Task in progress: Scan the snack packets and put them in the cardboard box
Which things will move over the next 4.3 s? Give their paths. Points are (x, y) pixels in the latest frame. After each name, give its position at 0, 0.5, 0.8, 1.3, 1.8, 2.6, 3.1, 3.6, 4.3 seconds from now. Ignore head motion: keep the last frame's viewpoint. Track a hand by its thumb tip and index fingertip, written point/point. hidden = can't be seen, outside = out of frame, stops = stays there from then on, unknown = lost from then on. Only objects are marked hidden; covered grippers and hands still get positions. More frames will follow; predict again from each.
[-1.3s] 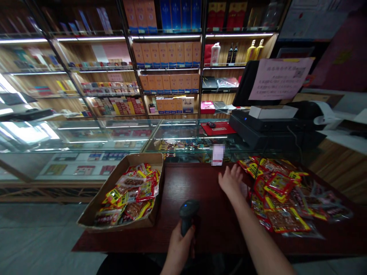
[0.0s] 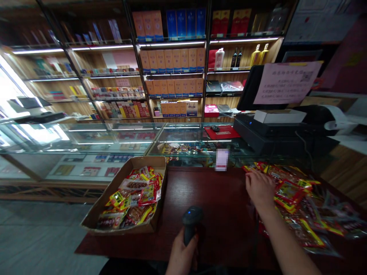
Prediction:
black handheld barcode scanner: (192, 219) (189, 219) (192, 223) (193, 227) (194, 227) (185, 221) (187, 219) (188, 220) (199, 218)
long yellow-edged snack packet: hidden (220, 199) (219, 200) (216, 205) (217, 205) (143, 181) stops
small yellow-edged snack packet: hidden (239, 192) (239, 192) (239, 192) (239, 192) (239, 192) (235, 194) (215, 194) (214, 194)
left hand: (199, 232)/(195, 233) (196, 232)/(194, 232) (199, 236)/(196, 236) (200, 247)/(196, 243) (200, 247)/(197, 248) (192, 231)/(190, 233) (193, 231)/(191, 233) (195, 236)/(192, 236) (206, 236)/(202, 241)
right hand: (249, 176)/(247, 175) (221, 211)/(218, 208) (218, 202)/(222, 193) (220, 206)/(217, 195) (221, 207)/(217, 196) (186, 178)/(184, 172) (232, 194)/(238, 181) (220, 193)/(219, 190) (216, 196)/(219, 193)

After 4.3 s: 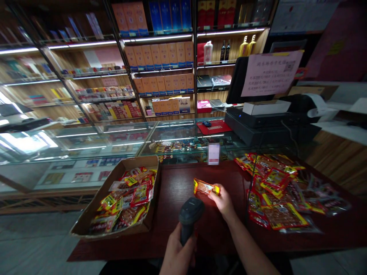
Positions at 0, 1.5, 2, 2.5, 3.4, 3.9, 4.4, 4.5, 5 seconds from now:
black handheld barcode scanner: (190, 214) (181, 217) (181, 216) (184, 217) (196, 222) (182, 219) stops
small yellow-edged snack packet: (206, 189) (127, 192) (127, 192) (127, 192) (127, 192) (127, 192) hidden hidden hidden
red-bordered snack packet: hidden (244, 199) (209, 193) (207, 192) (209, 189) (199, 188) (126, 194) stops
yellow-edged brown snack packet: hidden hidden (229, 189) (228, 193) (228, 193) (228, 193) (228, 193) (228, 193) (213, 204)
left hand: (197, 231)/(194, 235) (187, 227)/(185, 227) (188, 227)/(186, 228) (191, 229)/(189, 230) (199, 242)/(200, 243) (190, 228)/(188, 230) stops
right hand: (208, 191)/(212, 187) (223, 199)/(235, 191) (211, 193)/(213, 182) (208, 195)/(207, 184) (212, 190)/(213, 188) (201, 185)/(203, 183) (183, 181)/(181, 175) (208, 181)/(208, 174) (215, 199)/(217, 191)

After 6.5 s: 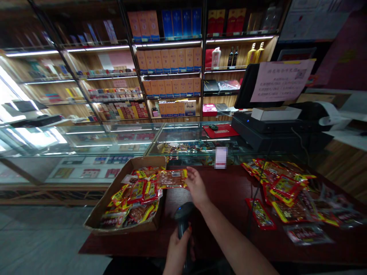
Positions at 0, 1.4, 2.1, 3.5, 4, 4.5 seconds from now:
black handheld barcode scanner: (184, 215) (195, 219) (204, 222) (189, 216) stops
yellow-edged brown snack packet: (173, 179) (145, 190) (145, 190) hidden hidden hidden
red-bordered snack packet: (260, 213) (211, 191) (214, 191) (133, 197) stops
left hand: (191, 224)/(189, 225) (203, 233)/(199, 234) (207, 243)/(206, 238) (194, 227)/(193, 229) stops
right hand: (183, 178)/(187, 170) (217, 192)/(219, 189) (221, 189)/(221, 184) (241, 169)/(251, 158) (249, 174)/(247, 166) (254, 197)/(246, 184)

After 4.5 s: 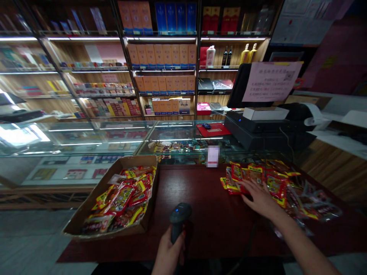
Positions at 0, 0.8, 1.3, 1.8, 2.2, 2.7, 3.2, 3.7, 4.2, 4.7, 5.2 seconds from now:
black handheld barcode scanner: (180, 217) (180, 217) (181, 216) (185, 223) (184, 222) (178, 217) (181, 216) (180, 219) (190, 224) (188, 223) (181, 220)
red-bordered snack packet: (255, 176) (244, 173) (204, 186) (203, 186) (200, 188) (123, 197) stops
long yellow-topped snack packet: hidden hidden hidden hidden hidden (231, 178) (231, 176) (207, 191) (200, 196) (197, 196) (197, 190)
left hand: (186, 229)/(184, 229) (185, 229)/(183, 229) (187, 231)/(184, 234) (191, 238)/(188, 239) (190, 235)/(188, 237) (184, 228)/(182, 231) (186, 229)/(184, 231) (187, 234)/(185, 233) (195, 242)/(192, 241) (192, 243)/(189, 244) (186, 233)/(184, 234)
right hand: (243, 195)/(237, 183) (244, 173)/(249, 169) (205, 185)/(204, 183) (206, 187)/(205, 183) (204, 187)/(203, 183) (162, 166)/(161, 160) (233, 171)/(236, 168) (211, 192)/(211, 181) (206, 201)/(203, 184) (204, 204)/(202, 184) (202, 197)/(203, 179)

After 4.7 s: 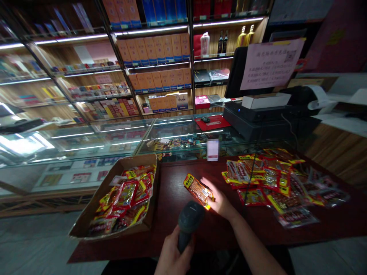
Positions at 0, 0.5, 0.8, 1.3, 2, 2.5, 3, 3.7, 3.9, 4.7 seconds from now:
black handheld barcode scanner: (190, 219) (183, 217) (176, 214) (179, 214) (180, 214) (190, 217) (198, 216) (177, 216) (174, 216) (178, 214)
long yellow-topped snack packet: (199, 191) (198, 185) (150, 177) (140, 172) (140, 172) (140, 172) (140, 172) hidden hidden hidden
clear snack packet with dark label: (241, 171) (241, 171) (241, 171) (239, 168) (222, 175) (200, 187) (201, 189) (148, 180) (126, 180) (126, 180)
left hand: (195, 238)/(193, 239) (189, 229)/(187, 229) (184, 223)/(182, 224) (185, 224)/(184, 226) (185, 225)/(184, 227) (196, 234)/(193, 231) (203, 235)/(203, 232) (183, 224)/(182, 226) stops
right hand: (206, 199)/(203, 179) (203, 192)/(203, 174) (155, 182)/(157, 163) (230, 171)/(235, 163) (226, 182)/(224, 169) (205, 195)/(205, 176) (204, 197)/(208, 174) (150, 192)/(153, 167) (148, 183)/(149, 166) (225, 170)/(227, 165)

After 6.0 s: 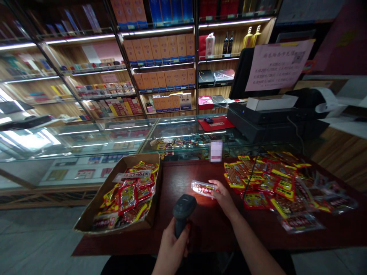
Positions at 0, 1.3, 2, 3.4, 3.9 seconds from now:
black handheld barcode scanner: (183, 210) (178, 211) (191, 215) (178, 213) (181, 211)
clear snack packet with dark label: (204, 189) (121, 197) stops
long yellow-topped snack packet: (231, 174) (219, 178) (208, 186) (128, 178) (128, 178)
left hand: (192, 223)/(187, 228) (185, 221)/(183, 223) (196, 234)/(195, 231) (185, 220)/(185, 223) (188, 221)/(186, 223)
right hand: (212, 192)/(209, 182) (223, 184)/(220, 179) (214, 195)/(215, 177) (154, 176)/(157, 161) (209, 190)/(214, 180)

